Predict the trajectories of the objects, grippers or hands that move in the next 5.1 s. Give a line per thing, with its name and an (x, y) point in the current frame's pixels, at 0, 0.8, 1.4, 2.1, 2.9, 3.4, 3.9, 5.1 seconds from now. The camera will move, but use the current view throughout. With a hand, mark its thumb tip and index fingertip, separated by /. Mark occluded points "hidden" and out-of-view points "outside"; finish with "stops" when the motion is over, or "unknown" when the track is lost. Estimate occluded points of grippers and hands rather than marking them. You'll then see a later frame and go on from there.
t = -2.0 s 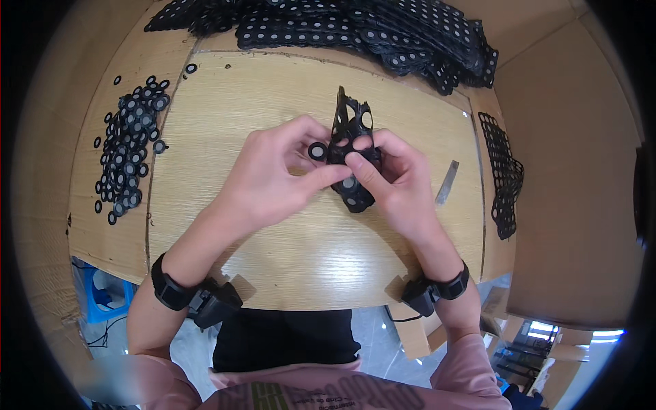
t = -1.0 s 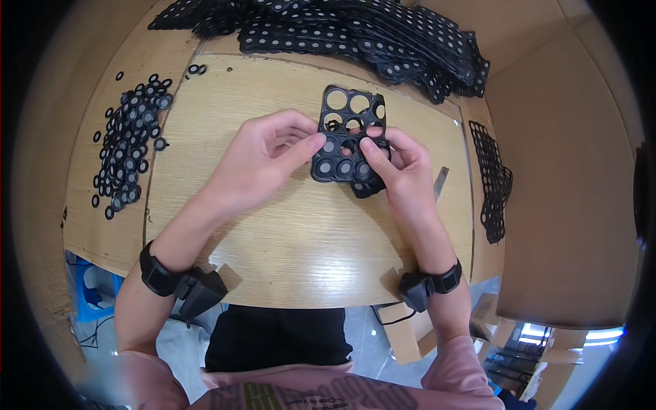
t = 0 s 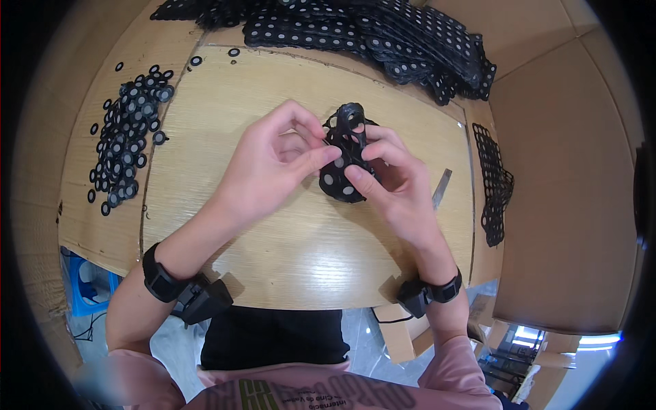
black perforated rubber sheet: (346, 156) (350, 156) (347, 155) (363, 147) (354, 150) (352, 150) (349, 153) (339, 161)
small black rubber ring: (234, 52) (234, 52) (234, 52) (234, 52) (234, 52) (234, 52) (234, 52) (230, 72)
left hand: (331, 149)/(326, 142) (336, 170)/(333, 165) (334, 163)/(339, 161) (221, 62)/(227, 60) (218, 60)/(218, 53) (235, 63)/(237, 57) (201, 70)/(200, 63) (236, 75)/(235, 68)
right hand: (347, 175)/(353, 161) (346, 169)/(346, 166) (342, 175)/(343, 171) (381, 134)/(380, 133) (371, 138)/(372, 138) (368, 140)/(369, 139) (364, 143)/(367, 141) (369, 149)/(367, 147)

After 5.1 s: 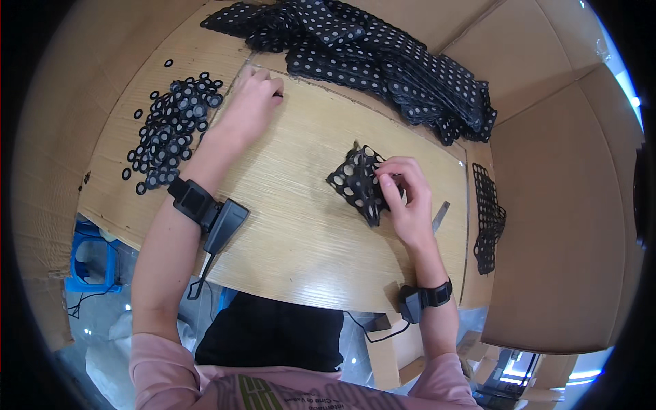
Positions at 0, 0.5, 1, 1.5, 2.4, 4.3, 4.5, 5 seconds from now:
black perforated rubber sheet: (360, 182) (350, 224) (350, 224) (350, 224) (353, 213) (346, 190) (343, 192) (352, 186)
flat metal blade: (441, 215) (441, 215) (441, 215) (441, 215) (438, 220) (333, 217) (333, 221) (325, 237)
small black rubber ring: (278, 95) (265, 91) hidden hidden hidden hidden hidden hidden
left hand: (276, 97)/(276, 91) (267, 84)/(267, 77) (155, 55)/(152, 49) (314, 237)/(310, 220) (292, 264)/(319, 259) (277, 204)/(275, 195) (269, 210)/(268, 201) (266, 197)/(263, 192)

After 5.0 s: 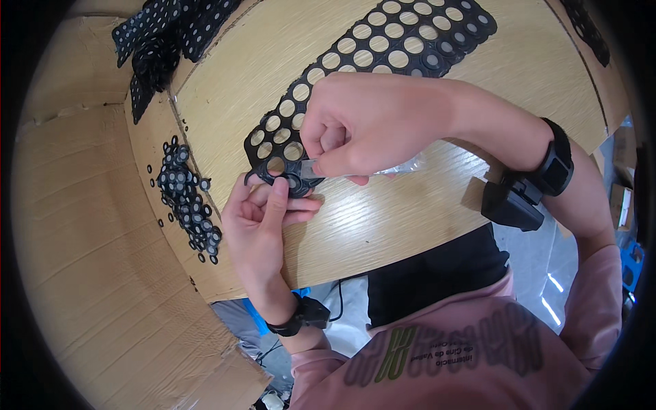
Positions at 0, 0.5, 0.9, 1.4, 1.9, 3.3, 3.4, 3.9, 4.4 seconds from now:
black perforated rubber sheet: (354, 70) (352, 73) (362, 72) (361, 48) (362, 53) (358, 43) (359, 37) (355, 41) (355, 45)
flat metal blade: (367, 168) (312, 167) (337, 155) (370, 140) (370, 150) (373, 143) (377, 127) (374, 131) (386, 138)
left hand: (280, 179)/(279, 173) (282, 179)/(279, 179) (284, 176)/(280, 175) (272, 165)/(277, 153) (287, 158)/(278, 148) (280, 152)/(276, 142) (284, 153)/(279, 138) (295, 147)/(289, 141) (297, 144)/(288, 139)
right hand: (332, 166)/(350, 173) (326, 166)/(350, 165) (321, 165)/(348, 164) (339, 136)/(357, 146) (341, 143)/(357, 149) (338, 130)/(357, 137) (351, 119)/(364, 129) (354, 124)/(374, 134) (346, 124)/(367, 134)

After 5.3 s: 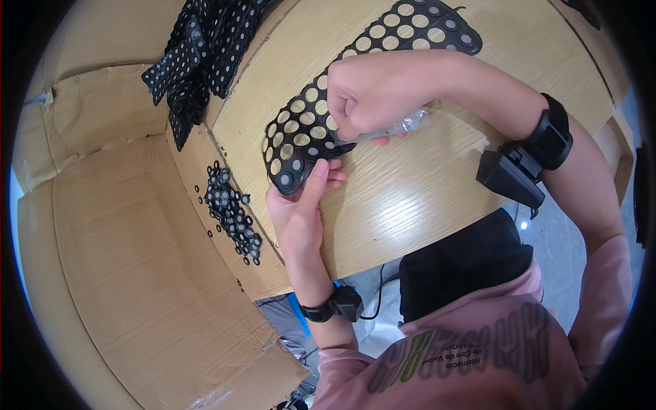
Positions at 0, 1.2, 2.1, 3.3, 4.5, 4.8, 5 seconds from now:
black perforated rubber sheet: (354, 67) (352, 72) (349, 79) stops
flat metal blade: (381, 130) (398, 139) (390, 112) (412, 120) (395, 108) (393, 108) (391, 112)
left hand: (318, 164)/(315, 148) (321, 152)/(309, 142) (338, 139)/(343, 146) (330, 134)/(329, 131) (332, 124)/(336, 126) stops
right hand: (359, 130)/(377, 136) (353, 130)/(373, 137) (371, 117)/(383, 120) (361, 121)/(374, 129) (364, 109)/(388, 112) (359, 109)/(384, 114) (359, 111)/(383, 116)

